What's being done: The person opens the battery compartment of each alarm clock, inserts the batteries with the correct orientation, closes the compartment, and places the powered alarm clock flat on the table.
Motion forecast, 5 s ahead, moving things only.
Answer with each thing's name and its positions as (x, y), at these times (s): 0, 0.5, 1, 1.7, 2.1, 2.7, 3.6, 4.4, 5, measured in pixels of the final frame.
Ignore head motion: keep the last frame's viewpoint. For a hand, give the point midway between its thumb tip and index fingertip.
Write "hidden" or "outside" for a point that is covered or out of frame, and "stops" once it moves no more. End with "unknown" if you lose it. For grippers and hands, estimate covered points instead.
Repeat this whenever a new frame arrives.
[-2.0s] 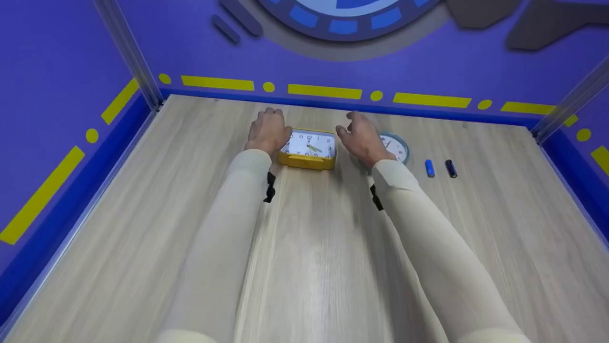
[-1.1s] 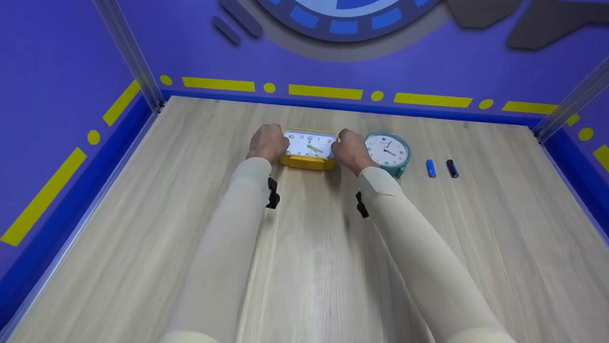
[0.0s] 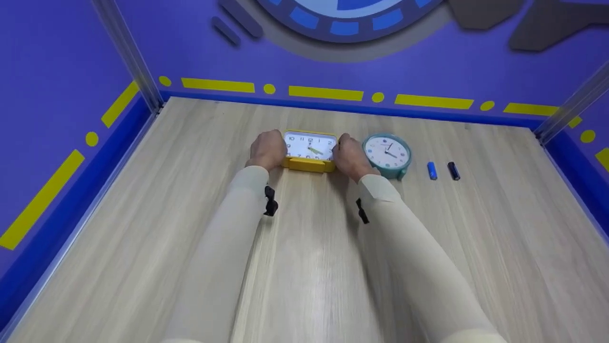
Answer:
yellow rectangular alarm clock: (309, 152) (309, 151) (310, 154) (309, 162) (310, 166) (313, 173) (324, 191) (329, 199) (330, 202)
left hand: (285, 149) (286, 145) (285, 146) (285, 155) (286, 160) (287, 168) (296, 185) (299, 194) (303, 199)
right hand: (340, 148) (341, 148) (340, 151) (340, 159) (342, 163) (346, 170) (357, 189) (363, 197) (363, 201)

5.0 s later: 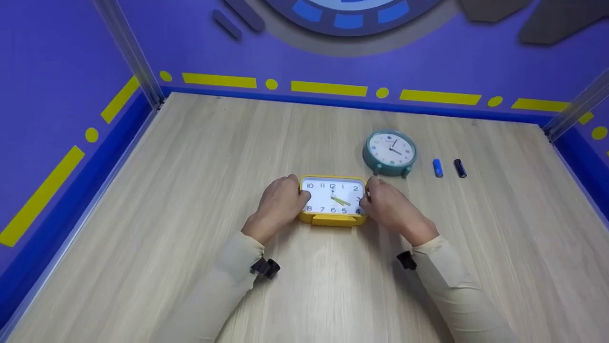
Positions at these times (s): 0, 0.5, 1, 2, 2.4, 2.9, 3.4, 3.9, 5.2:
yellow rectangular alarm clock: (333, 200) (333, 202) (333, 204) (334, 205) (336, 203) (338, 202) (339, 199) (341, 196) (352, 191)
left hand: (305, 196) (304, 200) (305, 202) (301, 201) (306, 199) (312, 197) (314, 193) (315, 185) (334, 180)
right hand: (367, 198) (368, 202) (368, 205) (368, 199) (370, 200) (371, 201) (374, 197) (363, 194) (362, 183)

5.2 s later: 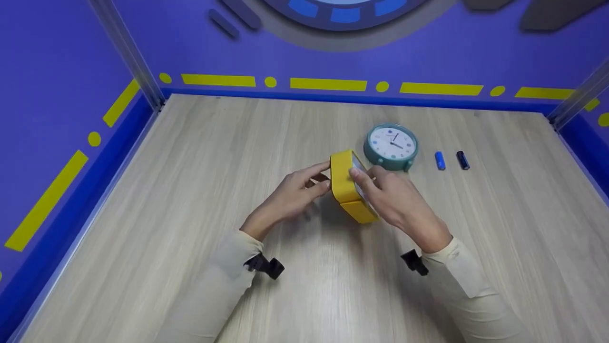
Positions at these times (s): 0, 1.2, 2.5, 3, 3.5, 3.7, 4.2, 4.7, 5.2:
yellow rectangular alarm clock: (353, 187) (363, 186) (362, 186) (366, 186) (371, 187) stops
left hand: (335, 176) (353, 193) (351, 196) (350, 202) (352, 206) (352, 207) (352, 206) (350, 210) (346, 210)
right hand: (362, 179) (377, 174) (372, 171) (379, 171) (394, 161) (394, 163) (391, 171) (395, 177) (403, 179)

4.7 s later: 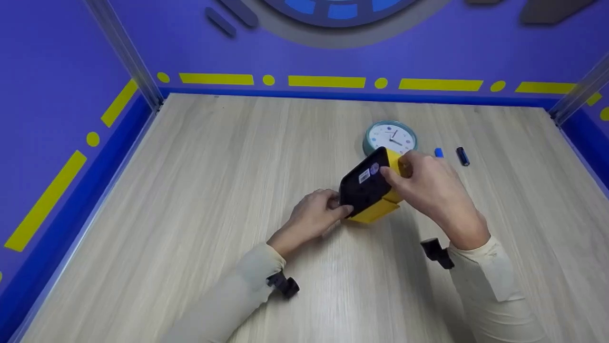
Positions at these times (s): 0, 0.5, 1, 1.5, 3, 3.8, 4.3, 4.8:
yellow rectangular alarm clock: (371, 186) (371, 187) (370, 189) (369, 193) (360, 200) stops
black battery cover: (367, 191) (369, 192) (370, 194) (369, 197) (361, 203) stops
left hand: (349, 207) (345, 208) (342, 209) (337, 209) (326, 200) stops
right hand: (393, 174) (402, 176) (406, 182) (408, 187) (399, 195) (398, 201) (395, 197) (377, 194)

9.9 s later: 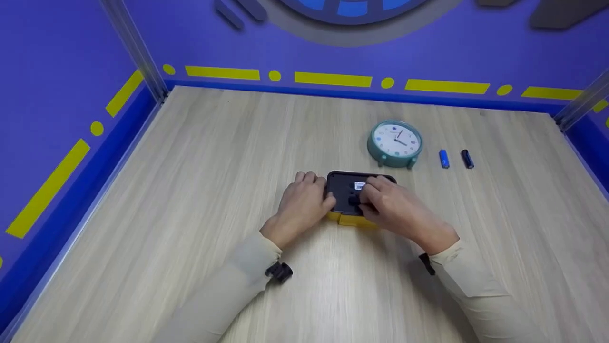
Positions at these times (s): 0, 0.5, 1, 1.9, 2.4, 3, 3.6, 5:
black battery cover: (356, 199) (362, 197) (372, 193) (395, 178) (404, 182) (404, 188) (404, 193) (404, 193)
right hand: (368, 207) (376, 201) (389, 195) (410, 190) (414, 192) (416, 194) (415, 199) (412, 199)

